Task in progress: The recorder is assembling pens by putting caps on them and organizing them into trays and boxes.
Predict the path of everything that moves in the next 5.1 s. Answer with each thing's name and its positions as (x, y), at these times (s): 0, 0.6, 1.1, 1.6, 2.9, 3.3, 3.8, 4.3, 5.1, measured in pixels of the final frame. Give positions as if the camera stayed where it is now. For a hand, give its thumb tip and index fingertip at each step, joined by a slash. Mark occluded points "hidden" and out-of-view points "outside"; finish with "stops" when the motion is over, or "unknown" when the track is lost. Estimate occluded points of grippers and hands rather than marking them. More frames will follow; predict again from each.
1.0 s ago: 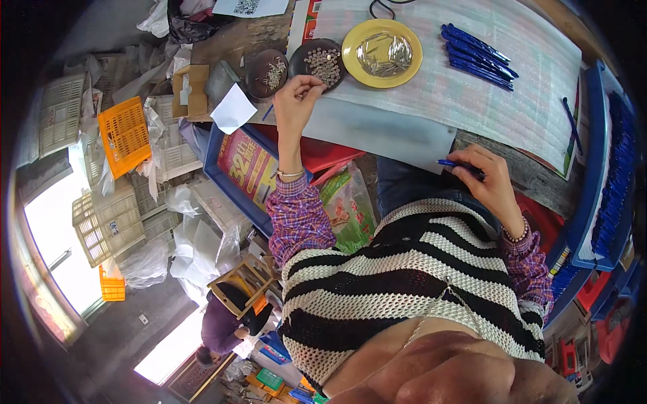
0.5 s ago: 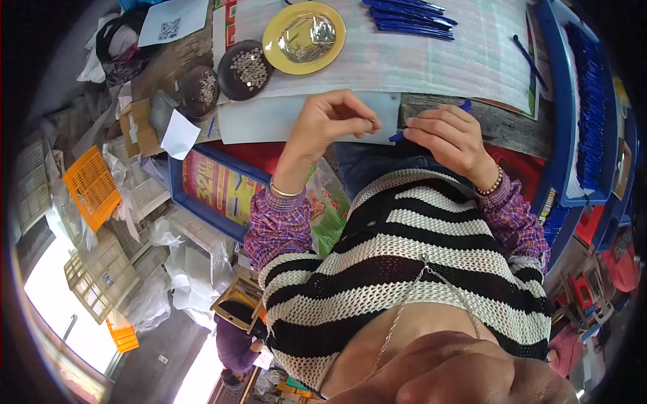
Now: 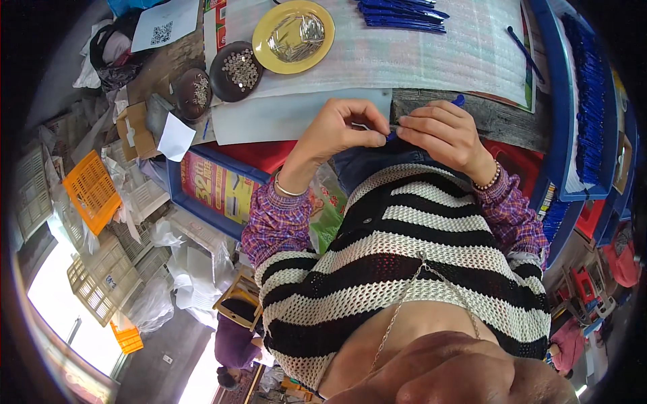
blue pen barrel: (425, 118) (408, 119) (388, 122) (274, 127) (360, 94) (378, 96) (382, 96) stops
left hand: (382, 143)/(384, 131) (383, 126)/(392, 115) (380, 132)/(379, 117) (271, 126)/(272, 118) (358, 101)/(357, 90) (374, 104)/(372, 91) (376, 104)/(376, 91) (380, 104)/(380, 92) (381, 102)/(379, 91)
right hand: (418, 141)/(408, 128) (423, 115)/(413, 108) (399, 126)/(393, 116) (320, 105)/(303, 98) (378, 102)/(376, 95) (389, 101)/(390, 93) (391, 99)/(391, 91) (391, 98)/(387, 86) (393, 100)/(389, 97)

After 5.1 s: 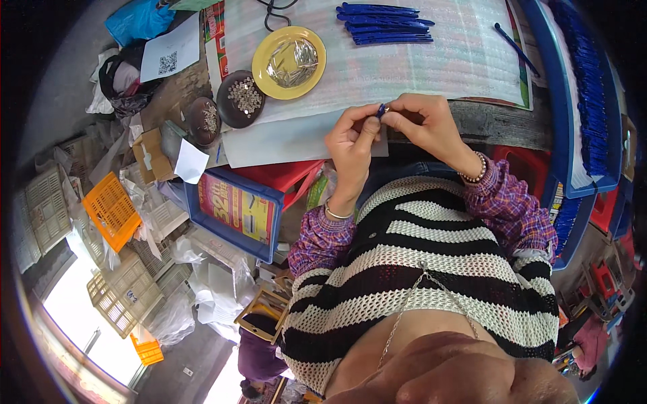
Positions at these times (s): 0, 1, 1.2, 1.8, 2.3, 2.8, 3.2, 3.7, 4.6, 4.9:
blue pen barrel: (380, 112) (276, 155) (297, 145) (382, 120) (395, 120) (402, 119) (402, 118) (396, 111) (572, 216) (547, 226)
left hand: (377, 118)/(375, 108) (285, 145)/(286, 140) (318, 128)/(320, 125) (383, 119)/(386, 112) (393, 123)/(394, 114) (399, 123)/(401, 116) (397, 121)/(399, 112) (387, 118)/(384, 105) (438, 128)/(444, 122) (438, 128)/(445, 124)
right hand: (388, 116)/(385, 112) (411, 101)/(404, 95) (409, 106)/(403, 98) (411, 116)/(404, 109) (409, 122)/(408, 116) (409, 122)/(407, 124) (412, 118)/(406, 112) (409, 120)/(404, 110) (582, 206)/(577, 205) (562, 216)/(559, 212)

